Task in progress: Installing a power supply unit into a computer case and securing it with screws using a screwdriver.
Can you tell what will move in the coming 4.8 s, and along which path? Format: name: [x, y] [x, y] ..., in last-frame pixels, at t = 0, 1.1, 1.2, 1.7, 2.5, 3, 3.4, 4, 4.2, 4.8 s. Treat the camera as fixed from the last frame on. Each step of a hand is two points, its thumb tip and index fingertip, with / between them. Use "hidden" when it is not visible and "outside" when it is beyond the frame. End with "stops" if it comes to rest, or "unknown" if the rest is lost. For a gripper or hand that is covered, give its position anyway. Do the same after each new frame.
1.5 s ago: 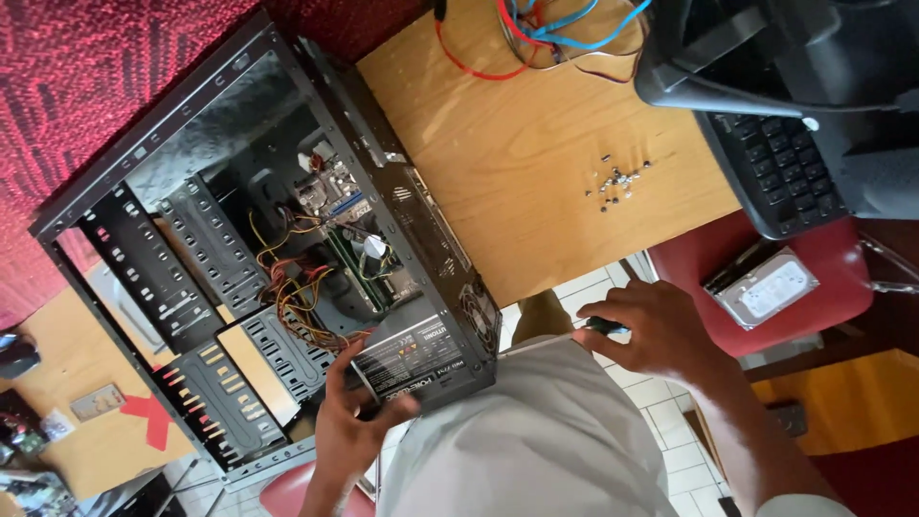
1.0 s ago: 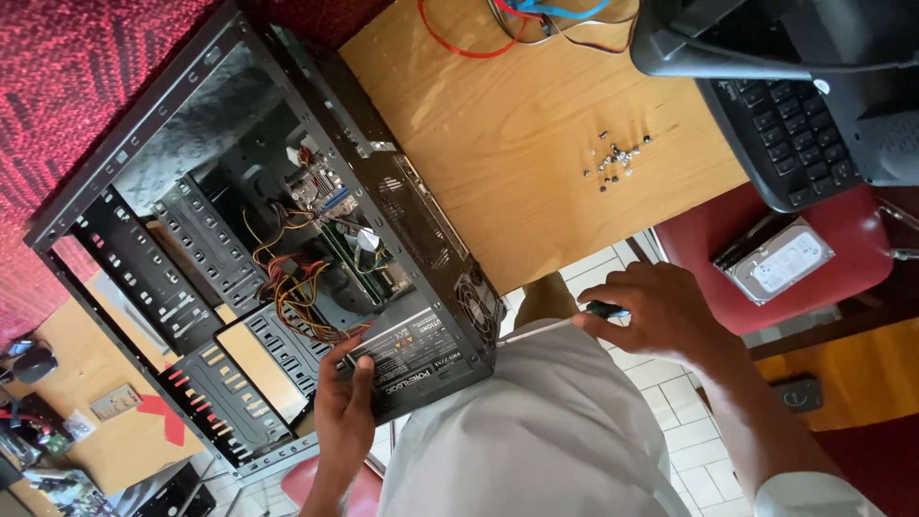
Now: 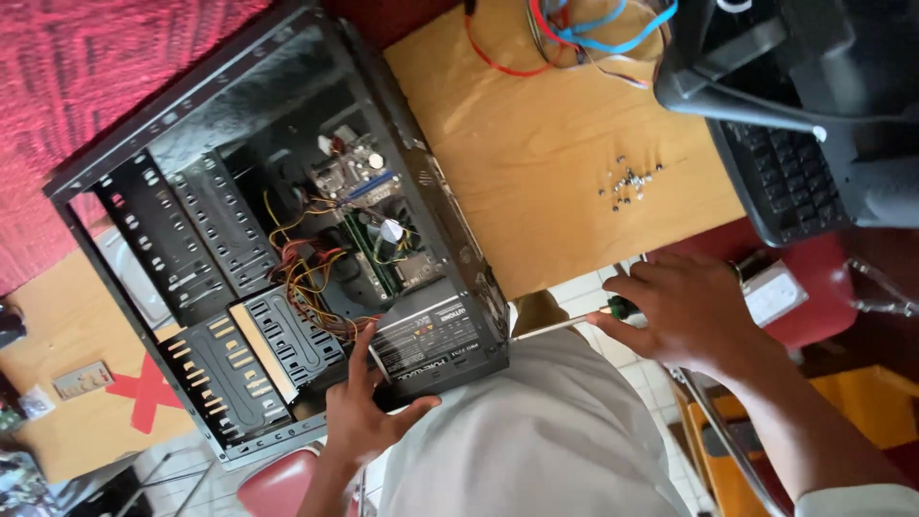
green-handled screwdriver: [599, 313] [589, 305] [589, 308] [590, 304] [590, 300] [607, 291] [598, 297] [594, 303] [596, 300] [603, 307]
left hand: [436, 402]/[369, 323] [431, 398]/[370, 325] [431, 400]/[370, 324] [425, 403]/[368, 325] [424, 404]/[367, 326] stops
right hand: [592, 315]/[616, 290] [620, 316]/[607, 296] [619, 317]/[606, 299] [621, 313]/[607, 298] [620, 308]/[605, 292] [636, 299]/[621, 286] [629, 306]/[613, 293] [626, 311]/[610, 296] stops

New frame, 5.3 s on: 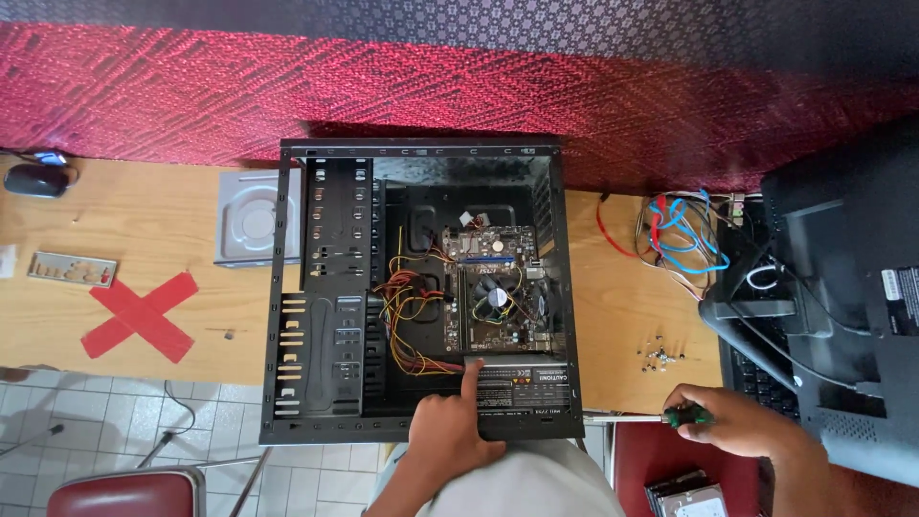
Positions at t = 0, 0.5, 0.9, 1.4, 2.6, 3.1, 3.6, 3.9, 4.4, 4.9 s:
right hand: [682, 432]/[668, 417] [685, 443]/[668, 416] [685, 445]/[672, 411] [681, 445]/[670, 415] [680, 448]/[672, 421] [684, 430]/[676, 416] [686, 438]/[680, 413] [684, 429]/[672, 409] [693, 443]/[669, 397] [693, 432]/[671, 396]

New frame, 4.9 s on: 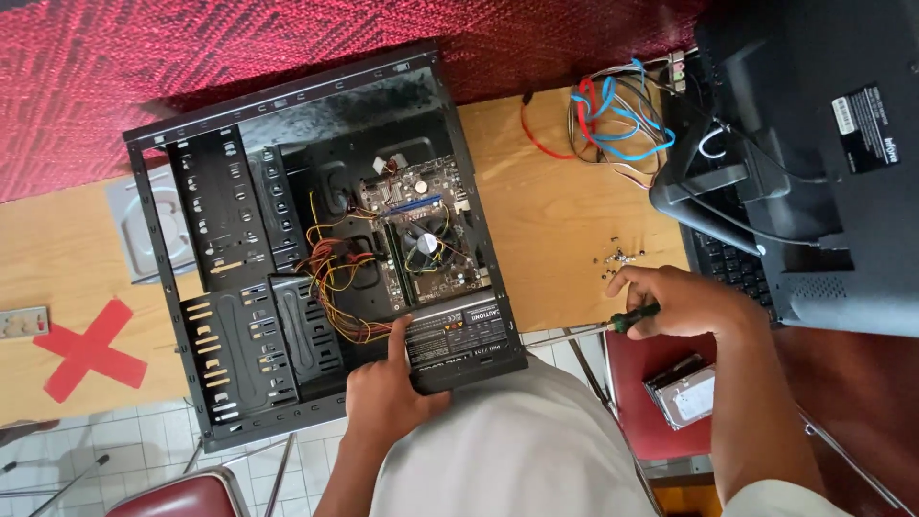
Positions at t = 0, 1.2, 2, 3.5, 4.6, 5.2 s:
right hand: [635, 336]/[611, 303] [622, 296]/[612, 308] [628, 309]/[615, 324] [630, 347]/[633, 315] [644, 358]/[630, 326] [636, 340]/[633, 334]

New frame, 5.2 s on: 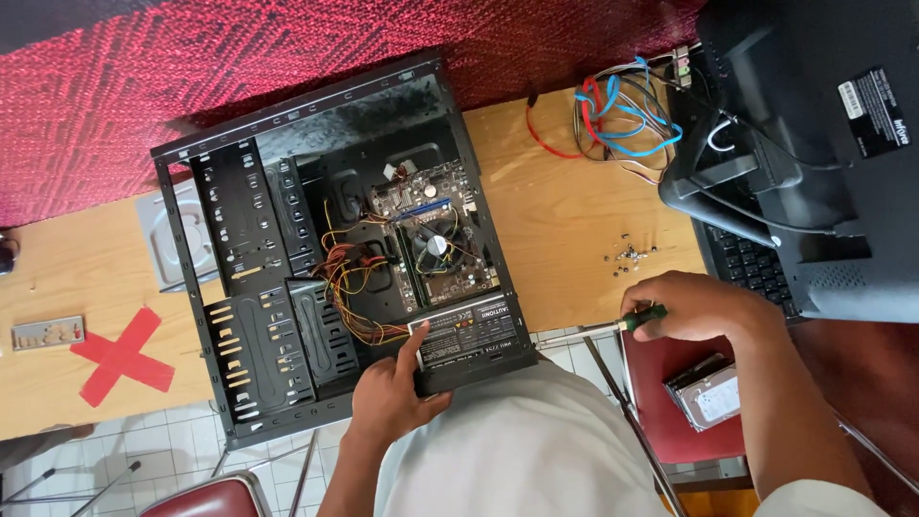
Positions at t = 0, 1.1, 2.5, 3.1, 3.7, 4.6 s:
left hand: [446, 394]/[422, 324] [447, 397]/[428, 335] [447, 397]/[424, 330] [448, 396]/[431, 340] [449, 392]/[436, 361] [450, 392]/[434, 358]
right hand: [640, 334]/[637, 329] [639, 321]/[617, 295] [644, 337]/[615, 296] [639, 341]/[610, 280] [635, 340]/[618, 305] [637, 327]/[619, 295]

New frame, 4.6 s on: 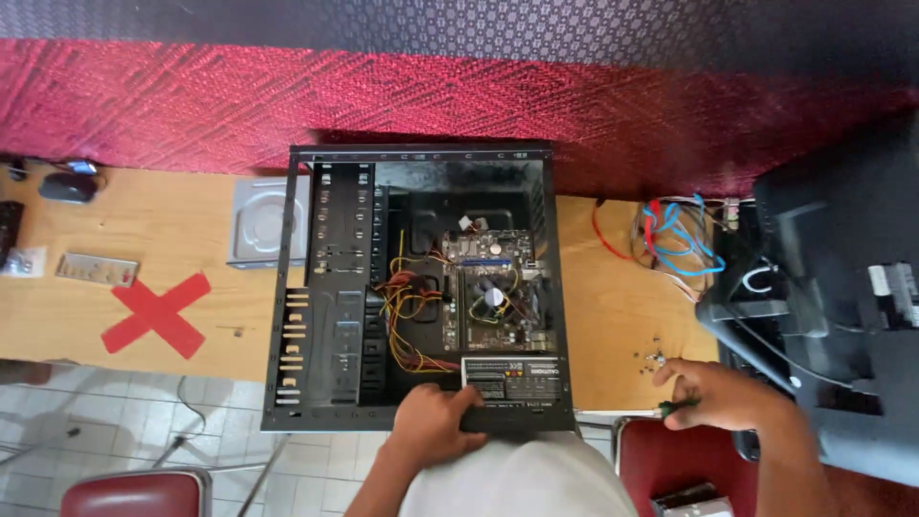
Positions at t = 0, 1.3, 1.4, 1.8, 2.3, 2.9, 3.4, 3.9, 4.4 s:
right hand: [669, 425]/[656, 392] [671, 440]/[651, 402] [670, 440]/[651, 404] [669, 417]/[651, 408] [680, 435]/[651, 393] [684, 441]/[653, 399] [682, 428]/[662, 401] [685, 445]/[657, 369] [684, 440]/[660, 397]

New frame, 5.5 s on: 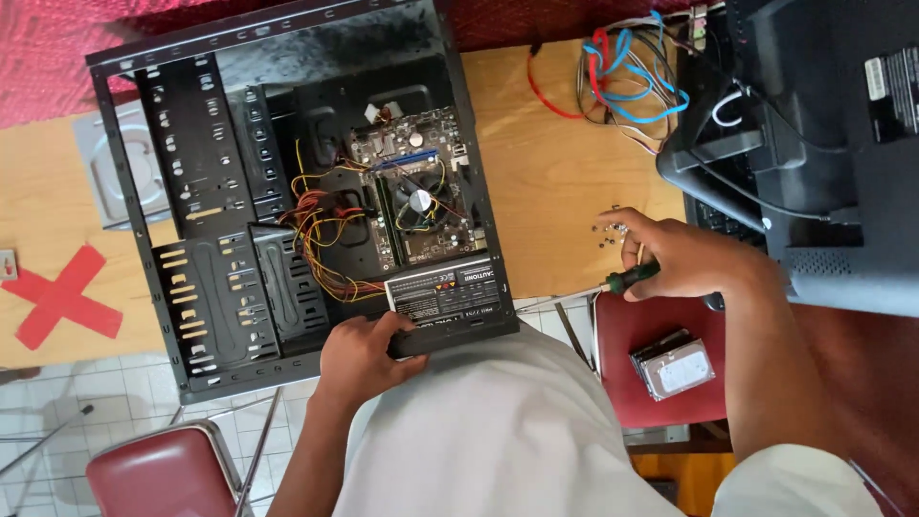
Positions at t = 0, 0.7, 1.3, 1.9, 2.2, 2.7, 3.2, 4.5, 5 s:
right hand: [634, 300]/[596, 226] [629, 271]/[605, 260] [629, 297]/[613, 268] [636, 305]/[605, 254] [635, 298]/[612, 262] [629, 284]/[605, 254] [631, 293]/[603, 241] [613, 288]/[605, 265] [630, 308]/[602, 265]

